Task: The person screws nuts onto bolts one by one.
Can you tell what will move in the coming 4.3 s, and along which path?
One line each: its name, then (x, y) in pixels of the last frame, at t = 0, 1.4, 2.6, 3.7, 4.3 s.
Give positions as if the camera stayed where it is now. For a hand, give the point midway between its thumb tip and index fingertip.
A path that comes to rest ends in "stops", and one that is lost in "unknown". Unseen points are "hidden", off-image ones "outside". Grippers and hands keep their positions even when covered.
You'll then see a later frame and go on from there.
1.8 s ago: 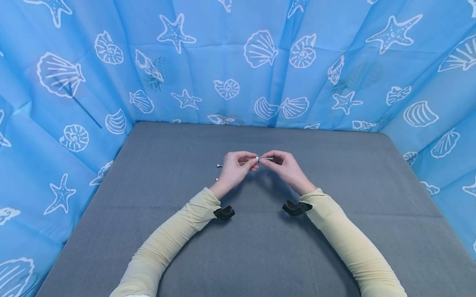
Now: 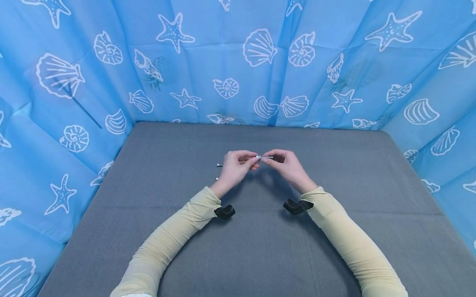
left hand: (263, 158) (268, 152) (242, 143) (222, 162) (223, 165)
right hand: (267, 159) (278, 154) (274, 155) (244, 167) (243, 168)

